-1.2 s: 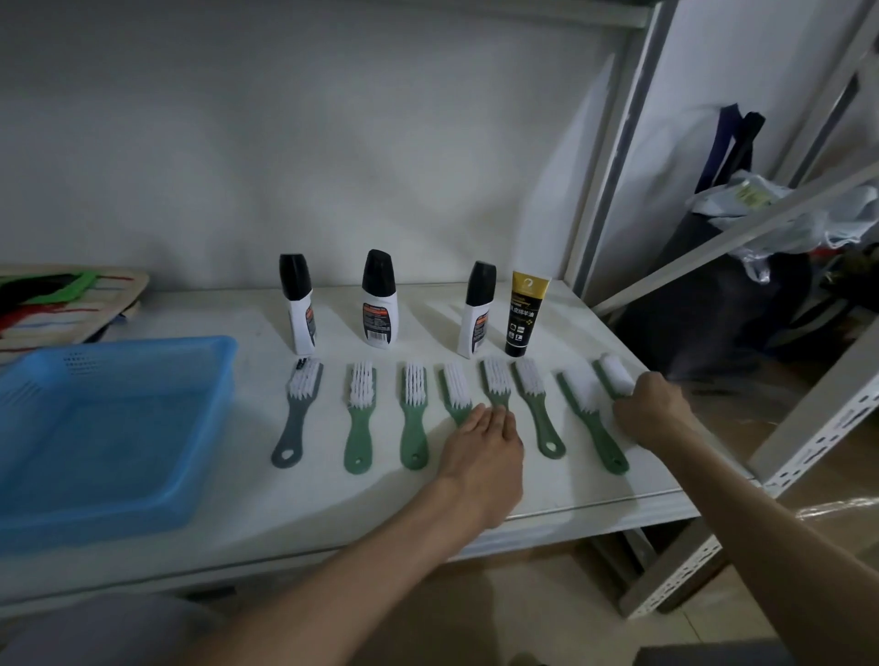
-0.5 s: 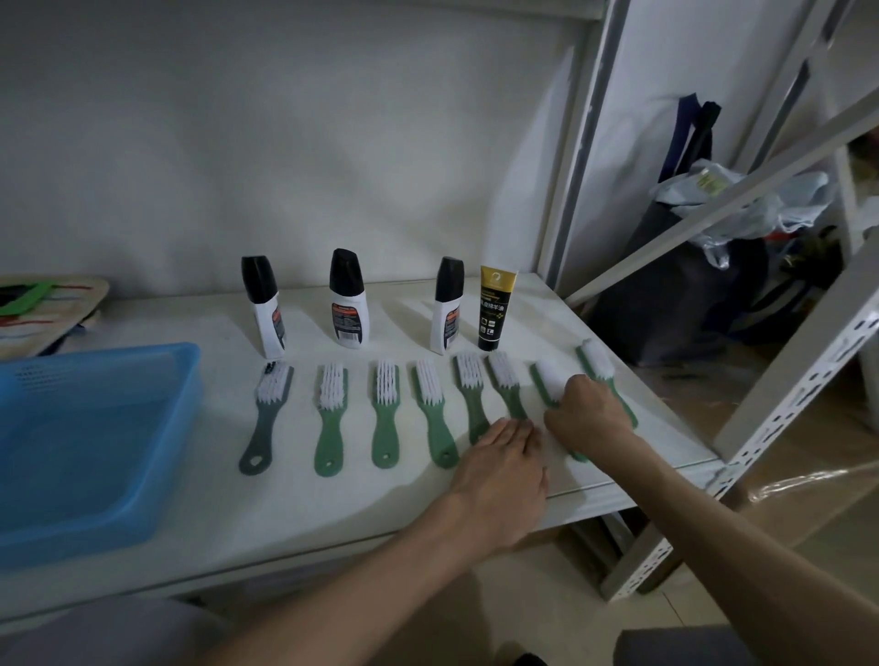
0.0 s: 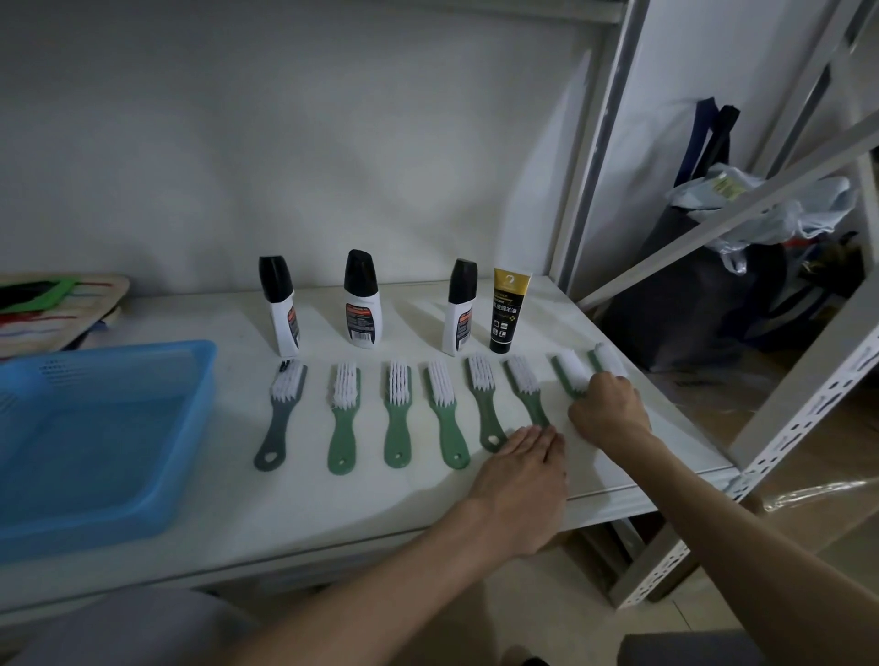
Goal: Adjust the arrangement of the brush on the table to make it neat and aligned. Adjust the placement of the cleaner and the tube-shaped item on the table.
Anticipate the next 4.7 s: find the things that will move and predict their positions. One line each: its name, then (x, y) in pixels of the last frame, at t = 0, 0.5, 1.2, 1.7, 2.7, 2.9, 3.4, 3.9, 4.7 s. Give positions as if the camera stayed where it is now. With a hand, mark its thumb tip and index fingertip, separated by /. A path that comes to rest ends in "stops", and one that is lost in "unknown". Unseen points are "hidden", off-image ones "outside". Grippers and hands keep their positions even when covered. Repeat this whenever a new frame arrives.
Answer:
green brush with white bristles: (615, 372) (624, 387) (625, 391) (614, 388) (599, 383) stops
white cleaner bottle with black cap: (280, 306) (280, 306) (280, 306) (280, 306) (280, 306) (275, 301) (279, 304) (298, 300) (304, 289)
white cleaner bottle with black cap: (363, 299) (363, 299) (363, 299) (363, 299) (363, 299) (357, 298) (352, 302) (383, 298) (382, 305)
left hand: (561, 464)/(558, 414) (571, 466)/(566, 418) (404, 443)/(390, 388) (318, 467)/(280, 427) (286, 309)/(269, 250) (271, 296)/(279, 244) (304, 300)/(275, 275) (308, 302)/(295, 280) (292, 209)/(247, 157)
right hand: (587, 406)/(594, 397) (627, 408)/(648, 399) (624, 414)/(647, 404) (577, 373)/(596, 374) (355, 295)/(368, 239) (359, 288)/(333, 247) (332, 317)/(359, 284) (379, 312)/(391, 284) (445, 214)/(455, 200)

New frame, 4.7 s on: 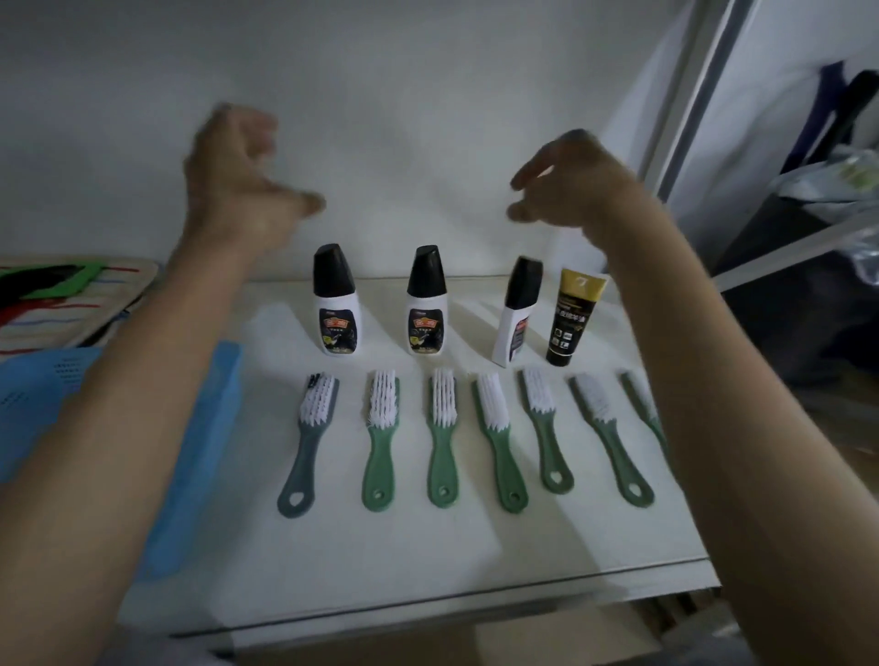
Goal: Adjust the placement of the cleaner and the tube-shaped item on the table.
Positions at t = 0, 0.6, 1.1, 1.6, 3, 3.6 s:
white cleaner bottle with black cap: (516, 312) (523, 311) (538, 305) (537, 305) stops
black and gold tube: (571, 317) (576, 313) (616, 320) (615, 321) (620, 313) (621, 312)
left hand: (332, 193)/(281, 128) (548, 293)/(532, 271) (556, 283)/(558, 265) (585, 283)/(540, 268) (541, 288)/(555, 256) (539, 286)/(552, 250)
right hand: (514, 203)/(524, 184) (575, 289)/(589, 297) (593, 296)/(616, 297) (621, 288)/(619, 281) (640, 273)/(632, 265) (633, 278)/(632, 266)

